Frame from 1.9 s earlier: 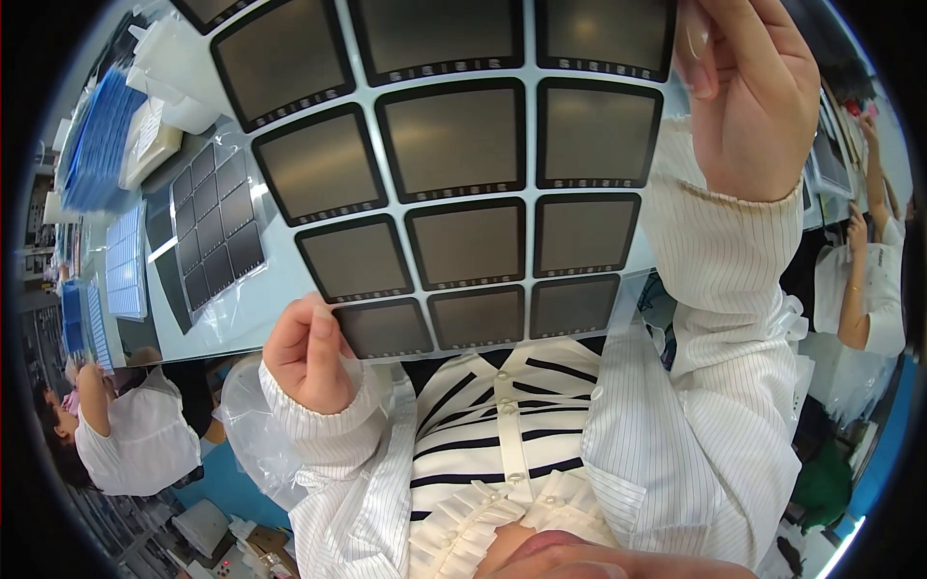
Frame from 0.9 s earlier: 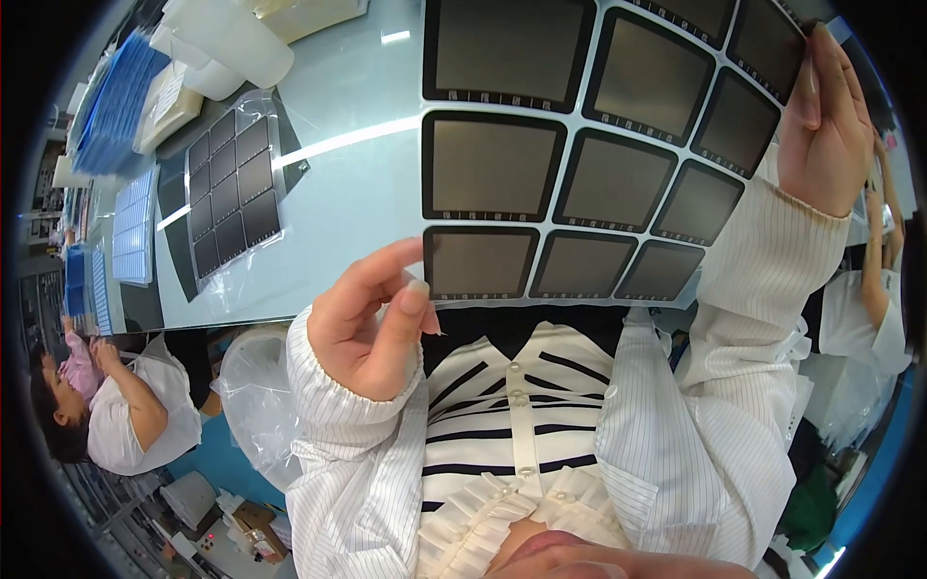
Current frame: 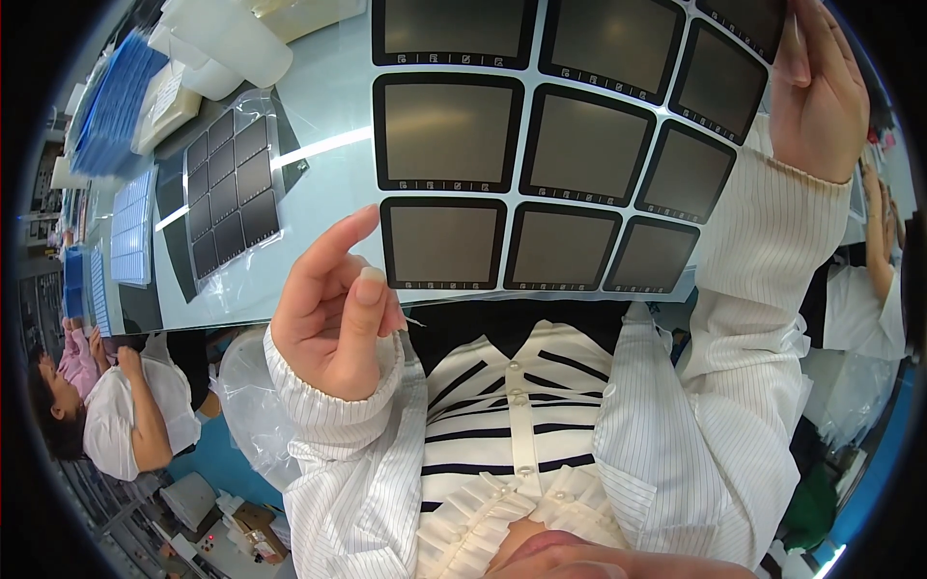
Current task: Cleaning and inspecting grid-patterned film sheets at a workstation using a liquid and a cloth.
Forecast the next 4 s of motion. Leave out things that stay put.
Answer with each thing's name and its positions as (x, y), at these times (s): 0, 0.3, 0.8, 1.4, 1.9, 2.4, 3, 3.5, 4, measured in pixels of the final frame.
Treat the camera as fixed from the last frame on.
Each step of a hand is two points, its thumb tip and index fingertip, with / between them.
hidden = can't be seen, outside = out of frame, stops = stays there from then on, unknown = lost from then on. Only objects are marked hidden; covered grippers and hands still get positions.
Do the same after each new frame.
film sheet with a grid of black panels: (611, 41) (615, 46) (613, 50) (589, 40) (524, 12) (445, 8) (462, 90) (494, 147) (501, 160)
left hand: (372, 276)/(357, 213) (379, 277)/(364, 215) (368, 279)/(365, 218) (385, 316)/(348, 220) (344, 317)/(306, 220) (296, 316)/(267, 229) (311, 283)/(318, 304) (355, 292)/(355, 325) (375, 314)/(372, 342)

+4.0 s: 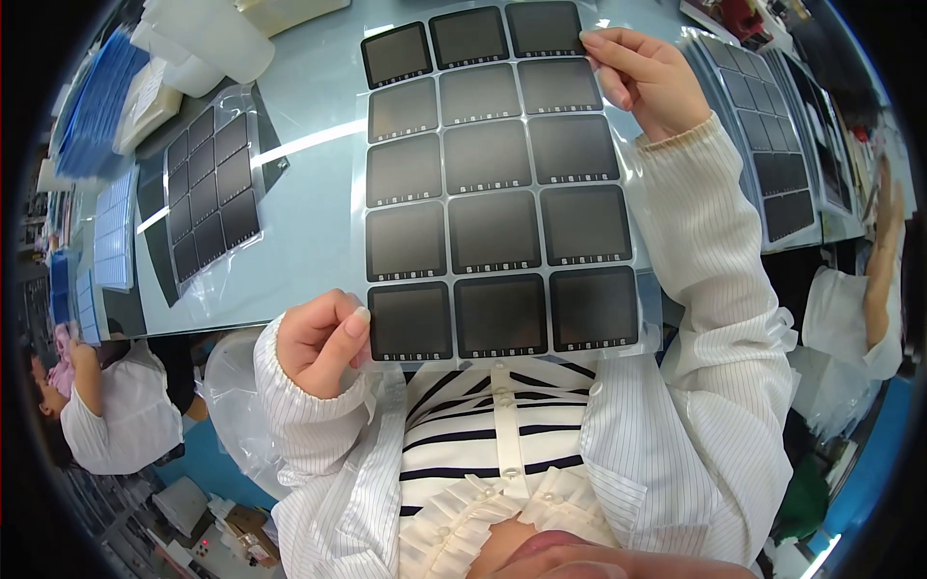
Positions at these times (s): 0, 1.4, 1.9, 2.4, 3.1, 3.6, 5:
film sheet with a grid of black panels: (487, 156) (474, 250) (478, 264) (475, 241) (461, 228) (449, 259) (446, 263)
crumpled white cloth: (633, 61) (633, 61) (633, 61) (633, 61) (627, 65) (600, 68) (542, 117)
left hand: (359, 317)/(356, 345) (385, 410)/(358, 414) (393, 414)/(364, 416) (394, 393)/(363, 397) (391, 384)/(371, 386) (364, 396)/(352, 396) (364, 395)/(365, 393)
right hand: (594, 37)/(581, 48) (590, 97)/(576, 106) (588, 126)/(581, 136) (572, 113)/(568, 122) (625, 62)/(636, 36) (601, 75)/(606, 55) (535, 148)/(540, 123)

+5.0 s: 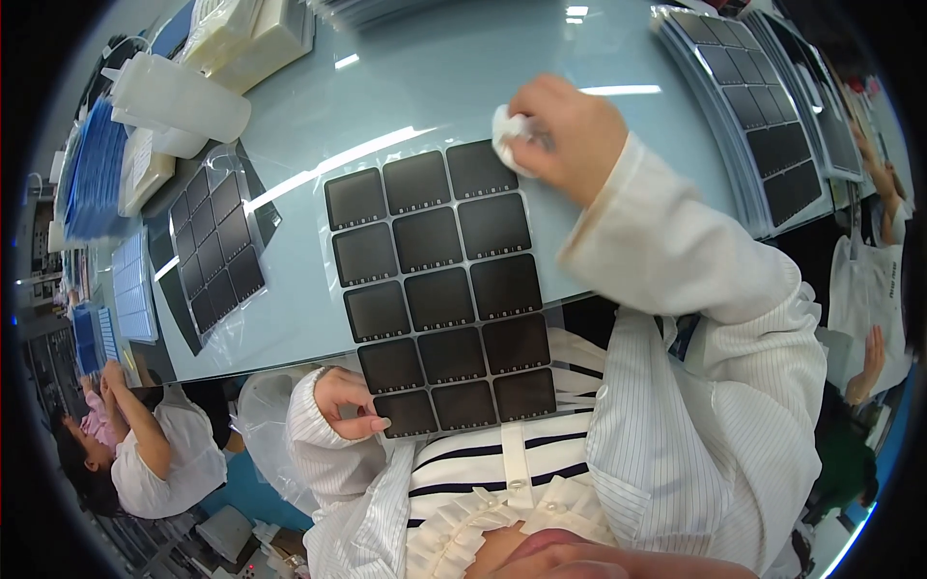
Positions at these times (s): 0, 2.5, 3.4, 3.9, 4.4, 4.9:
film sheet with a grid of black panels: (439, 297) (462, 192) (456, 197) stops
crumpled white cloth: (511, 139) (512, 131) (402, 267) (443, 157) (423, 181) (396, 311)
left hand: (382, 422)/(382, 421) (389, 325)/(357, 281) (391, 311)/(354, 269) (403, 351)/(365, 291) (410, 365)/(360, 289) (397, 351)/(346, 299)
right hand: (513, 169)/(514, 143) (499, 161)/(497, 132) (423, 224)/(413, 190) (450, 175)/(452, 146) (445, 195)/(447, 168) (418, 272)/(409, 240)

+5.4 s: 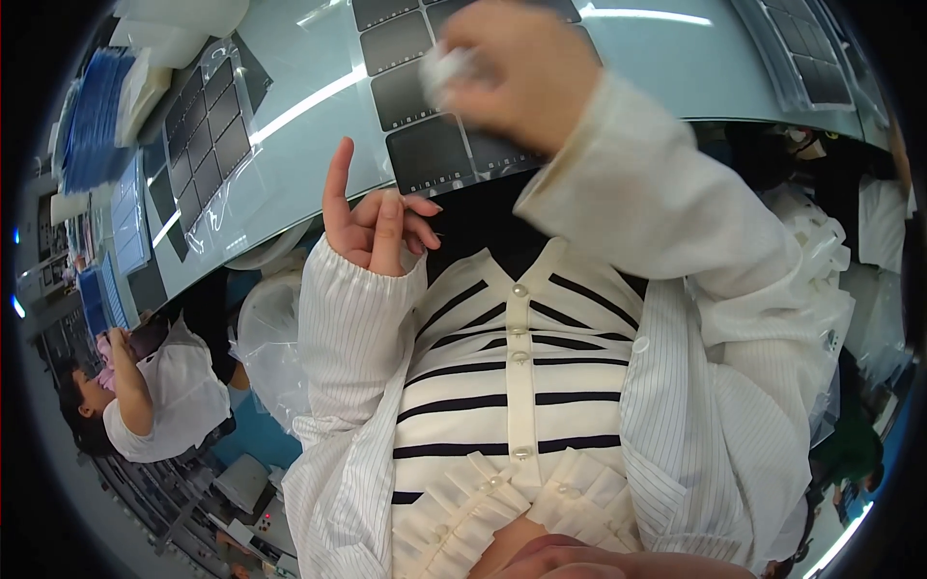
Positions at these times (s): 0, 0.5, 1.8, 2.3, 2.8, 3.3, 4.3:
film sheet with a grid of black panels: (456, 29) (456, 29) (456, 29) (456, 29) (456, 29) (456, 29) (612, 27)
crumpled white cloth: (449, 75) (494, 114) (362, 140) (579, 83) (554, 126) outside outside
left hand: (390, 197)/(344, 147) (384, 194)/(346, 145) (384, 194)/(333, 149) (384, 198)/(328, 152) (380, 197)/(338, 147) (386, 205)/(353, 156) (456, 277)/(479, 204)
right hand: (463, 89)/(465, 52) (499, 125)/(507, 90) (373, 137)/(387, 111) (554, 101)/(573, 83) (583, 130)/(577, 102) outside (764, 123)/(762, 146)

